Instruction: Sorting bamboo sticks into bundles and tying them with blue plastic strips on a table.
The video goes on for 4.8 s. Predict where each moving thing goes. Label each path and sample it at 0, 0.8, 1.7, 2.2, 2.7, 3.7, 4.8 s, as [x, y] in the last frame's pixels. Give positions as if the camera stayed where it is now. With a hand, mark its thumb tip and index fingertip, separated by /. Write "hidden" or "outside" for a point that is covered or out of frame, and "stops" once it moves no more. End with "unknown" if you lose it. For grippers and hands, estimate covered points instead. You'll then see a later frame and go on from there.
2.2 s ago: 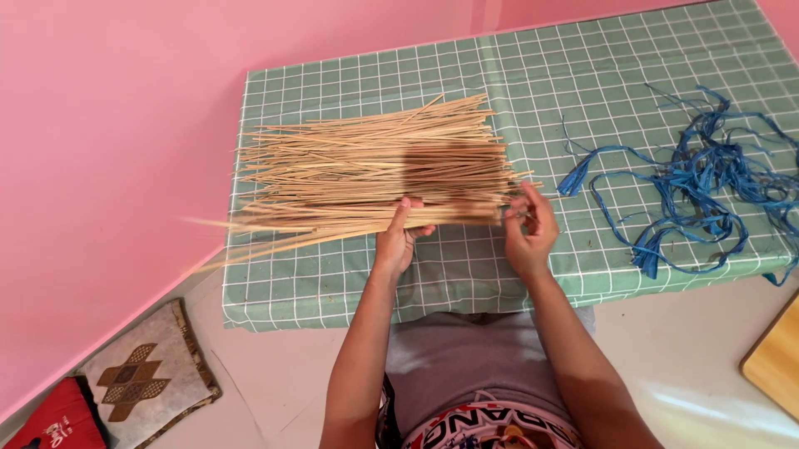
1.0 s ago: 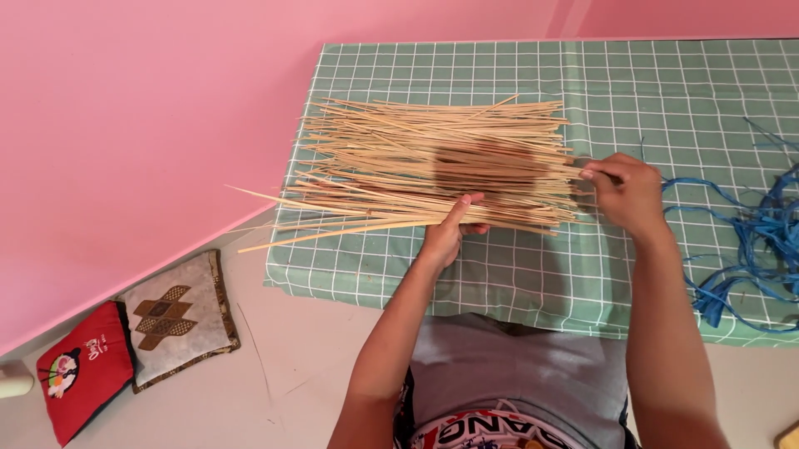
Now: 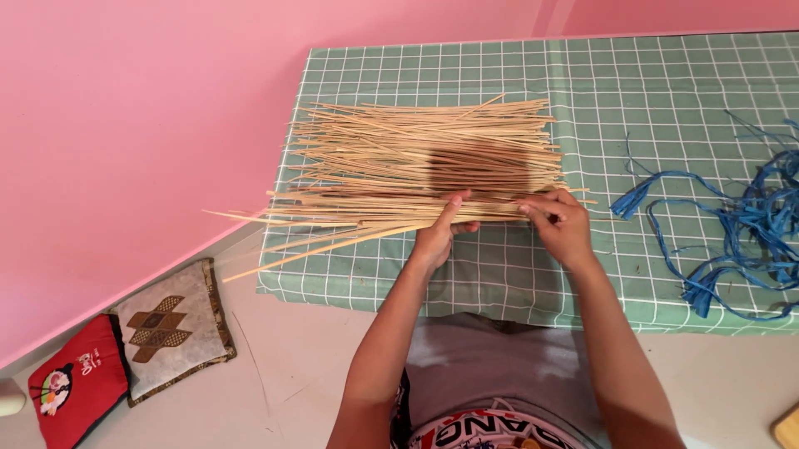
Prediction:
left hand: [457, 198]/[465, 190] [445, 192]/[451, 187] [445, 196]/[453, 190] [448, 202]/[457, 201] [451, 200]/[466, 209] stops
right hand: [519, 209]/[522, 200] [549, 224]/[615, 193] [537, 223]/[581, 189] [524, 217]/[539, 191] [526, 223]/[531, 218] [549, 226]/[530, 215] [535, 226]/[526, 221]

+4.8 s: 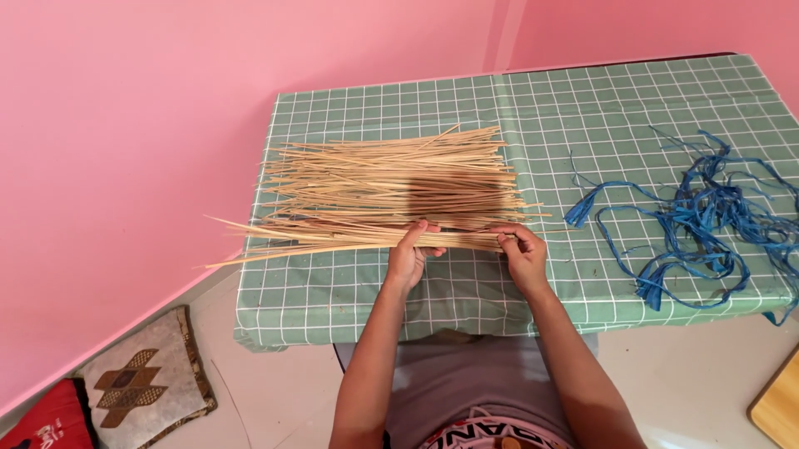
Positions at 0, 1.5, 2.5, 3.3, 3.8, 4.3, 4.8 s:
left hand: [421, 222]/[433, 227] [422, 219]/[430, 223] [418, 217]/[431, 215] [413, 214]/[425, 216] stops
right hand: [500, 238]/[491, 234] [501, 230]/[499, 227] [520, 175]/[516, 173] [525, 229]/[569, 197] [504, 230]/[536, 194] [501, 216]/[522, 192] [502, 199]/[499, 188]

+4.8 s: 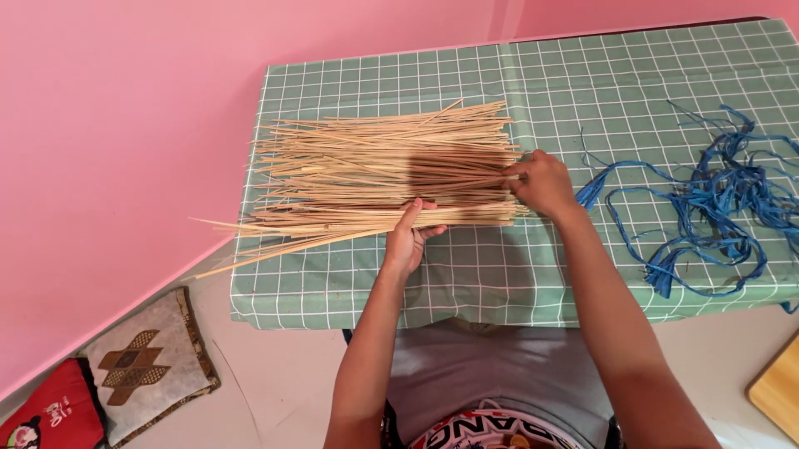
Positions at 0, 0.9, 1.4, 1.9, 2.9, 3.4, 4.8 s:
right hand: [507, 185]/[505, 173] [506, 202]/[501, 197] [521, 203]/[545, 167] [523, 218]/[561, 180] [510, 220]/[534, 179] [516, 215]/[561, 178] [503, 172]/[498, 170]

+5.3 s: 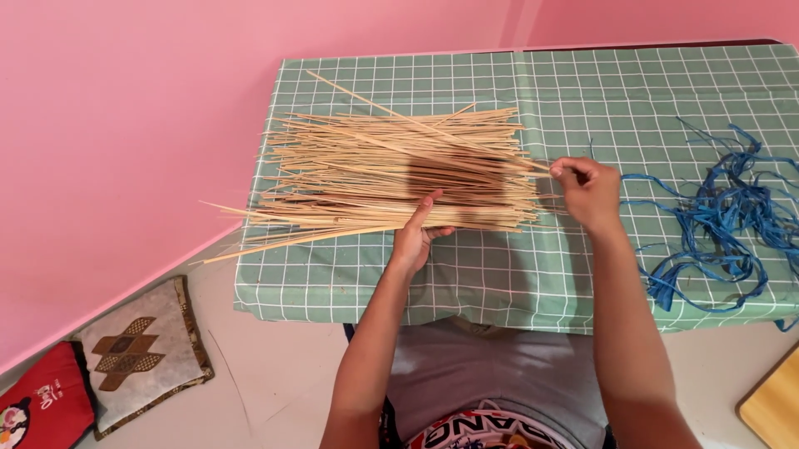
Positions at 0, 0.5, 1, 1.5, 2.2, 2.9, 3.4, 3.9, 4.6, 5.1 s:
few thin bamboo sticks: [437, 140] [405, 198] hidden hidden hidden hidden hidden hidden hidden hidden
left hand: [427, 201]/[436, 191] [428, 198]/[437, 184] [424, 198]/[435, 194] [420, 200]/[434, 197] [426, 205]/[435, 201] [422, 199]/[434, 209] [427, 200]/[437, 209] [425, 201]/[440, 204] [424, 201]/[433, 192] [421, 201]/[431, 195]
right hand: [551, 170]/[551, 168] [504, 206]/[499, 202] [537, 220]/[594, 191] [518, 228]/[540, 189] [511, 222]/[518, 201] [519, 211]/[516, 203] [513, 175]/[515, 169] [514, 153]/[512, 155] [502, 209]/[499, 205] [537, 225]/[582, 194]

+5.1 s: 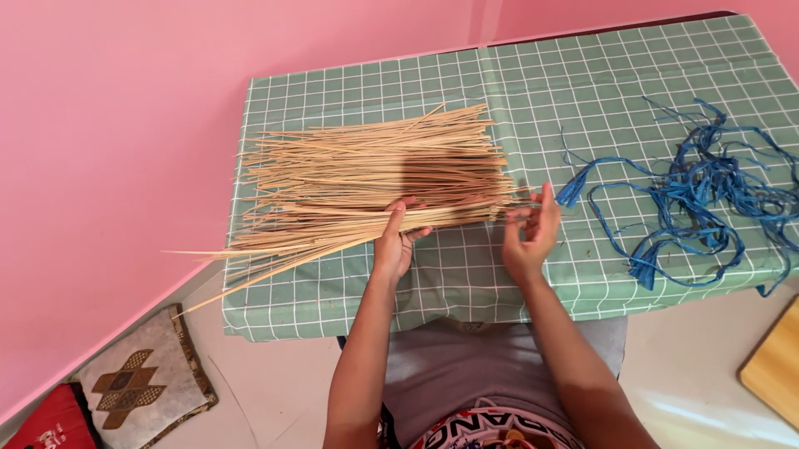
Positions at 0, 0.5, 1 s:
right hand: [515, 218]/[554, 183] [505, 217]/[523, 185] [513, 209]/[523, 198]

